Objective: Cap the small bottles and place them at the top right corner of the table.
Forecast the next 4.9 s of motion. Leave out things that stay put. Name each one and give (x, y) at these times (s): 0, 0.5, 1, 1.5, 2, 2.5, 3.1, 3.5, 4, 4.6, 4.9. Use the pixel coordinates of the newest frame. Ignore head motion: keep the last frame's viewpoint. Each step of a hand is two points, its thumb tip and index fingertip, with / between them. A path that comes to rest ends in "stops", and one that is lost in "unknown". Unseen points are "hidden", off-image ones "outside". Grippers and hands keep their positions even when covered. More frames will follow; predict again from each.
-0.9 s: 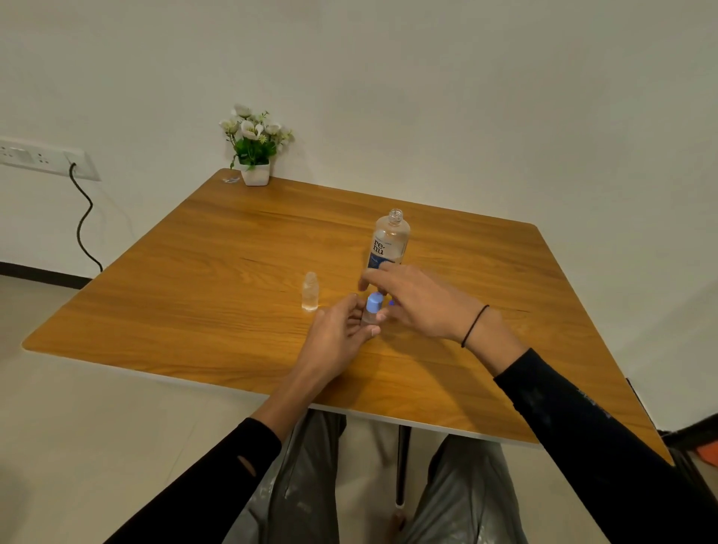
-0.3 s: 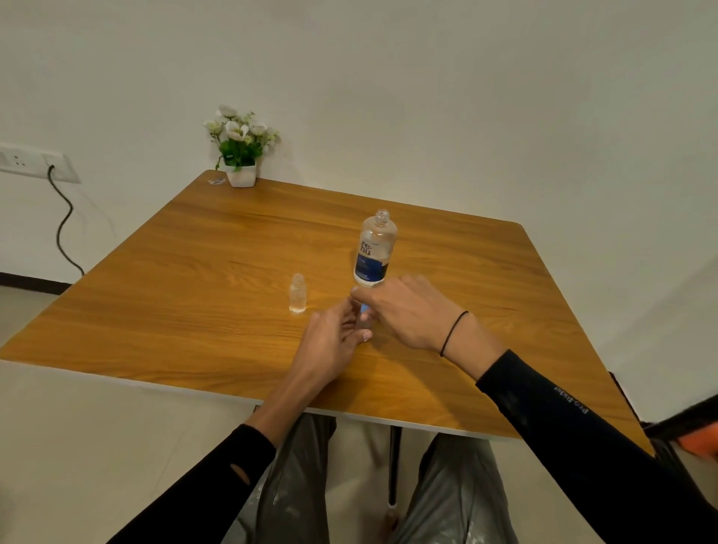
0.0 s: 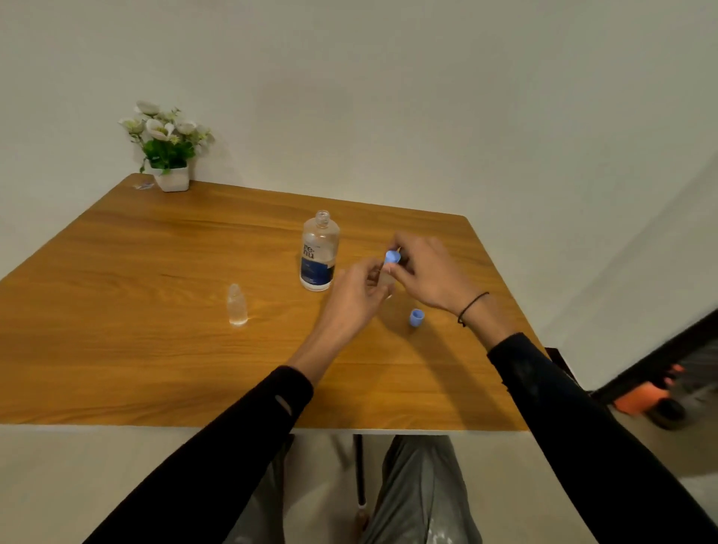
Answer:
small clear bottle: (387, 278) (398, 280) (396, 280) (396, 280) (396, 280) (396, 280) (396, 280) (396, 280) (428, 248) (441, 204) (440, 205)
small clear bottle: (237, 306) (237, 306) (237, 306) (235, 304) (235, 307) (233, 309) (242, 309) (355, 289) (396, 242) (424, 202) (423, 202)
light blue cap: (392, 258) (404, 262) (403, 263) (403, 263) (403, 263) (403, 263) (403, 263) (403, 263) (434, 233) (446, 192) (444, 192)
light blue cap: (416, 317) (416, 317) (366, 313) (236, 281) (226, 288) (227, 289) (235, 292) (357, 270) (401, 226) (429, 188) (428, 189)
left hand: (392, 278)/(393, 271) (407, 289)/(385, 263) (268, 327)/(259, 323) (248, 317)/(223, 283) (247, 314)/(238, 313) (245, 314)/(239, 313) (250, 317)/(249, 317) (363, 295)/(355, 296) (403, 241)/(401, 239) (425, 213)/(416, 208) (428, 225)/(419, 215)
right hand: (387, 263)/(393, 258) (403, 275)/(415, 258) (361, 319)/(362, 298) (246, 284)/(224, 274) (228, 290)/(235, 288) (218, 305)/(229, 280) (223, 301)/(244, 285) (416, 276)/(429, 270) (422, 246)/(430, 248) (433, 210)/(442, 210) (436, 228)/(444, 217)

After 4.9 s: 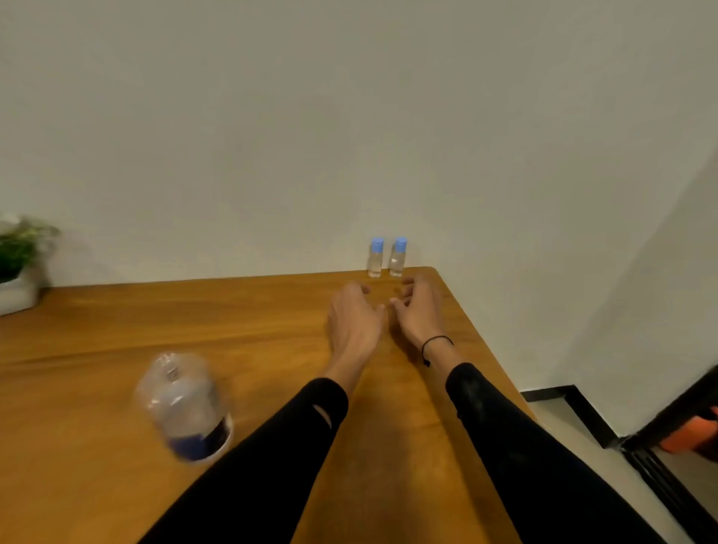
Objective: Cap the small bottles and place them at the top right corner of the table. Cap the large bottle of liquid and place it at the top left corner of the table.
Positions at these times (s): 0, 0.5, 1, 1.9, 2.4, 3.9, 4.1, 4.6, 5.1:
dark blue cap: hidden hidden (183, 435) (157, 358) (160, 359) (148, 362) (155, 359) (156, 363) (187, 347)
left hand: (382, 300)/(367, 287) (187, 514)/(179, 499) (153, 458)/(105, 386) (208, 403)/(181, 353) (208, 401)/(178, 347) (202, 405)/(177, 362) (206, 402)/(172, 350) (208, 403)/(171, 351) (200, 449)/(171, 394)
right hand: (394, 299)/(402, 281) (201, 541)/(209, 472) (178, 444)/(171, 419) (159, 363)/(168, 355) (152, 371)/(159, 344) (116, 371)/(176, 336) (155, 363)/(169, 341) (142, 368)/(159, 338) (158, 464)/(200, 374)

